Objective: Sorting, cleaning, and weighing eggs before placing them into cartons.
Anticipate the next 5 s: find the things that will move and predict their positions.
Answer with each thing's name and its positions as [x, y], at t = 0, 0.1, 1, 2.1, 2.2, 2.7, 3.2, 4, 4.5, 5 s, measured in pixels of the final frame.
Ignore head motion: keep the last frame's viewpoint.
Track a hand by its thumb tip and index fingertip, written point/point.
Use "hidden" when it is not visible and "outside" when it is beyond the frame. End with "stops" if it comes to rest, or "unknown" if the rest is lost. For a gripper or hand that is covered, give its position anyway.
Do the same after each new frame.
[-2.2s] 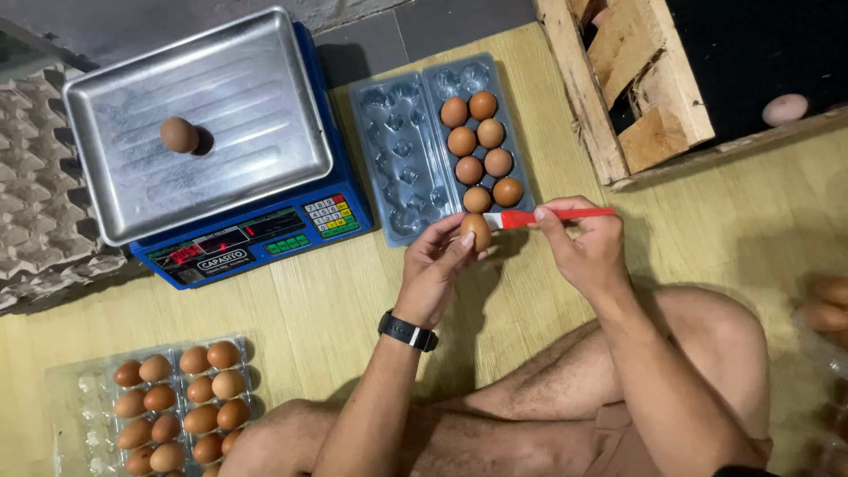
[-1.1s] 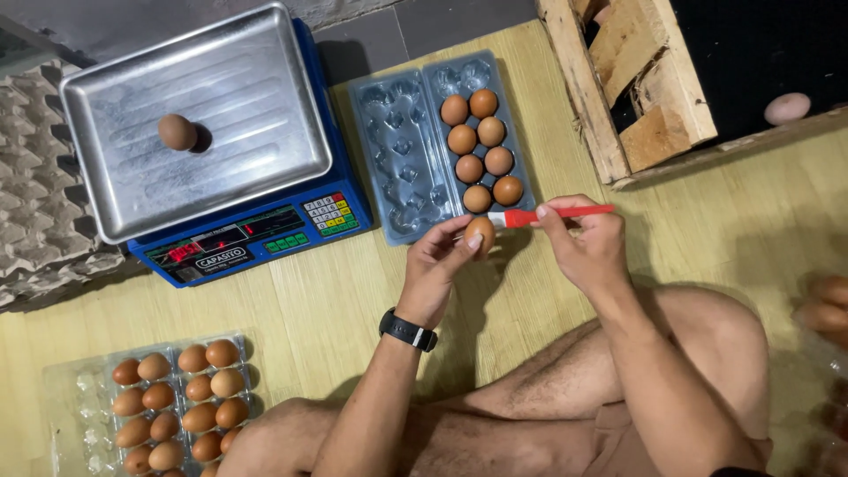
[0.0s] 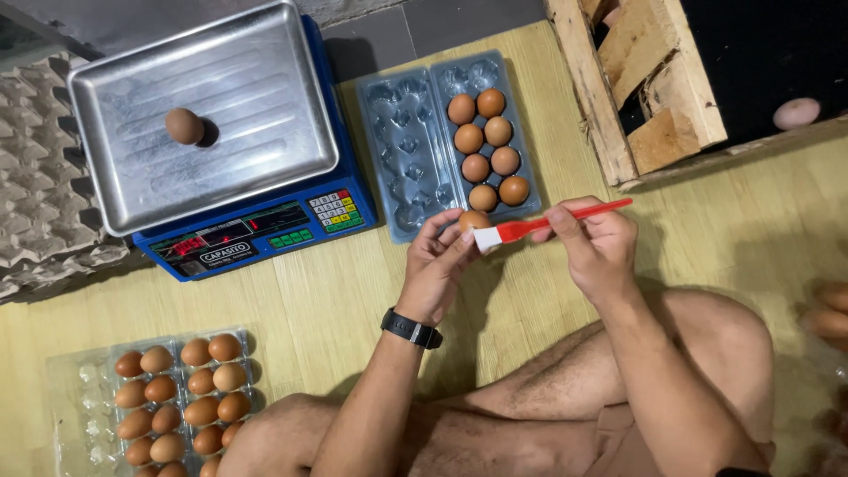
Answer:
red brush with white bristles: [551, 221] [554, 213] [556, 217] [551, 216] [551, 216] [562, 245] [579, 269] [589, 282] [589, 274] [589, 241]
brown egg: [473, 228] [474, 229] [475, 232] [478, 236] [478, 238] [484, 268] [495, 286] [504, 289] [506, 286] [504, 271]
left hand: [467, 236]/[458, 213] [468, 234]/[459, 210] [473, 235]/[456, 221] [474, 239]/[465, 219] [473, 239]/[466, 219] [484, 268]/[477, 242] [493, 285]/[488, 261] [501, 286]/[497, 268] [506, 287]/[496, 260] [529, 292]/[499, 248]
right hand: [549, 207]/[543, 219] [550, 206]/[548, 217] [551, 204]/[548, 215] [550, 206]/[546, 211] [555, 203]/[545, 208] [561, 233]/[552, 237] [589, 255]/[578, 255] [607, 271]/[593, 272] [581, 260]/[577, 261] [592, 226]/[587, 230]

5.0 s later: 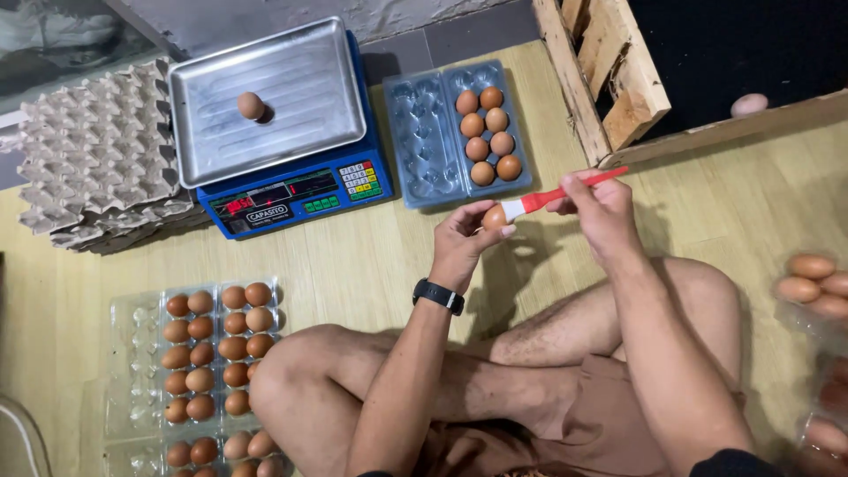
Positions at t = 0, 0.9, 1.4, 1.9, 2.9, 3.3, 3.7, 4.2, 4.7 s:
brown egg: [496, 219] [503, 206] [495, 208] [492, 209] [493, 204] stops
left hand: [515, 232]/[492, 202] [503, 209]/[492, 190] [483, 203]/[493, 194] [489, 205]/[492, 192] [499, 212]/[485, 193] [496, 209]/[486, 191] [490, 203]/[485, 192] [498, 211]/[482, 189] [503, 215]/[485, 191]

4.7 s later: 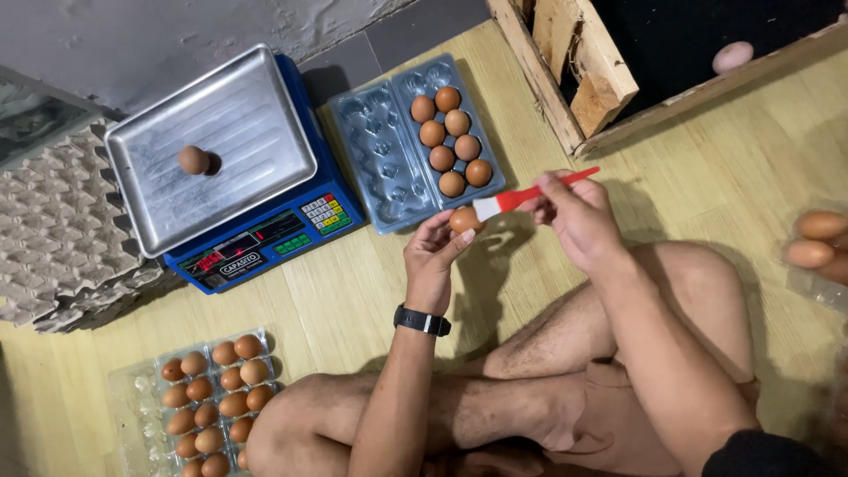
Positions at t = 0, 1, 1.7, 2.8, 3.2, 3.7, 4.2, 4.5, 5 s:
red brush with white bristles: [535, 191] [510, 187] [494, 189] [485, 200] [484, 193] [547, 225] [606, 255] [605, 231] [516, 200]
brown egg: [464, 220] [435, 66] [432, 82] [443, 77] stops
light brown egg: [193, 160] [193, 160] [193, 160] [191, 162] [203, 145] [265, 202] [406, 201] [443, 225] [416, 212]
left hand: [475, 235]/[452, 211] [449, 73]/[428, 53] [433, 88]/[426, 78] [214, 151]/[188, 150] [210, 138]/[198, 131] [258, 191]/[271, 141] [415, 188]/[396, 106] [450, 209]/[437, 146] [420, 206]/[407, 181]
right hand: [544, 177]/[540, 183] [502, 178]/[498, 190] [489, 179]/[486, 190] [475, 191]/[479, 194] [481, 182]/[480, 186] [554, 215]/[549, 210] [622, 263]/[592, 223] [622, 236]/[590, 205] [524, 195]/[510, 188]

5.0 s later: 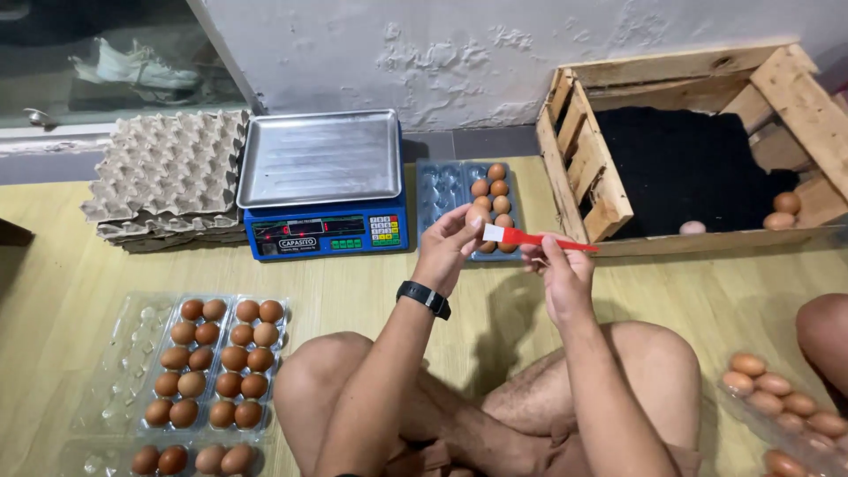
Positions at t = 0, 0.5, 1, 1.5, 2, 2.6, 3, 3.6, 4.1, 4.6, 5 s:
red brush with white bristles: [539, 241] [545, 245] [552, 252] [559, 266] [562, 266] [537, 197] [532, 209] [536, 204] [523, 185] [540, 210] [533, 206]
light brown egg: [477, 219] [483, 219] [490, 230] [500, 254] [515, 247] [494, 209] [482, 188] [472, 201] [475, 196] [479, 206] [479, 205]
left hand: [479, 218]/[470, 205] [492, 224]/[482, 210] [499, 232]/[487, 214] [495, 252]/[485, 236] [504, 242]/[501, 232] [487, 205]/[486, 196] [485, 195]/[477, 191] [473, 207]/[465, 204] [474, 195]/[477, 196] [479, 213]/[474, 209] [476, 210]/[474, 210]
right hand: [547, 238]/[537, 234] [555, 240]/[545, 236] [557, 248]/[550, 245] [564, 262]/[556, 260] [569, 265]/[565, 258] [537, 192]/[532, 189] [532, 206]/[528, 206] [534, 200]/[532, 200] [516, 183]/[514, 183] [539, 207]/[535, 205] [525, 205]/[523, 204]

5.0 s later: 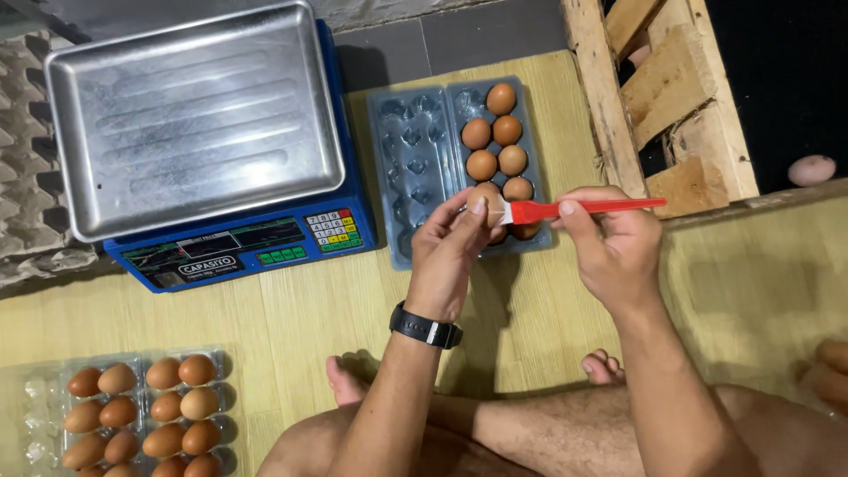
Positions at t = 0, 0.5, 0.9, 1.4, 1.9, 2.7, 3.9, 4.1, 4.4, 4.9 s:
red brush with white bristles: [580, 207] [578, 205] [583, 213] [578, 208] [584, 207] [597, 206] [593, 203] [603, 195] [600, 203] [601, 202]
left hand: [480, 204]/[473, 191] [478, 212]/[469, 194] [476, 209]/[471, 193] [475, 209]/[472, 187] [480, 211]/[475, 189] [479, 216]/[477, 192] [480, 212]/[474, 191] [469, 208]/[473, 187] [489, 222]/[487, 196] [487, 222]/[487, 195]
right hand: [567, 204]/[563, 201] [569, 201]/[567, 198] [566, 210]/[563, 206] [564, 202]/[562, 200] [571, 203]/[569, 199] [593, 203]/[586, 203] [585, 197]/[583, 191] [604, 185]/[596, 181] [597, 194]/[590, 189] [597, 196]/[591, 189]

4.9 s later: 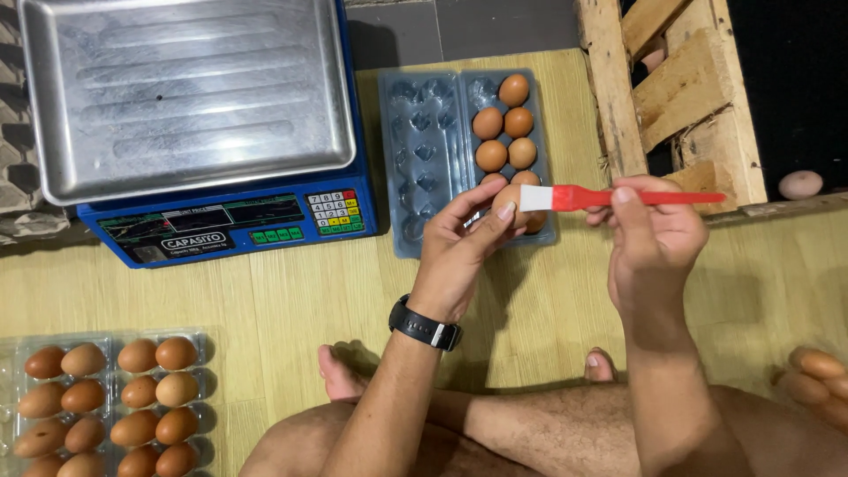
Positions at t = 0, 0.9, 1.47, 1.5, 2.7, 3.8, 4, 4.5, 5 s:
red brush with white bristles: [621, 197] [616, 204] [614, 204] [615, 205] [595, 197] [605, 194] [595, 196] stops
light brown egg: [510, 207] [500, 200] [501, 199] [499, 199] [491, 212] [495, 198] [497, 196] [491, 193] [501, 200]
left hand: [506, 210]/[504, 184] [484, 197]/[489, 176] [495, 207]/[485, 191] [499, 208]/[489, 191] [488, 206]/[474, 194] [487, 195]/[468, 176] [494, 192]/[476, 171] [489, 192]/[475, 171] [495, 198]/[487, 170]
right hand: [619, 191]/[611, 184] [611, 200]/[615, 187] [612, 196]/[607, 190] [611, 201]/[607, 193] [597, 190]/[593, 184] [607, 195]/[600, 180] [589, 196]/[591, 183] stops

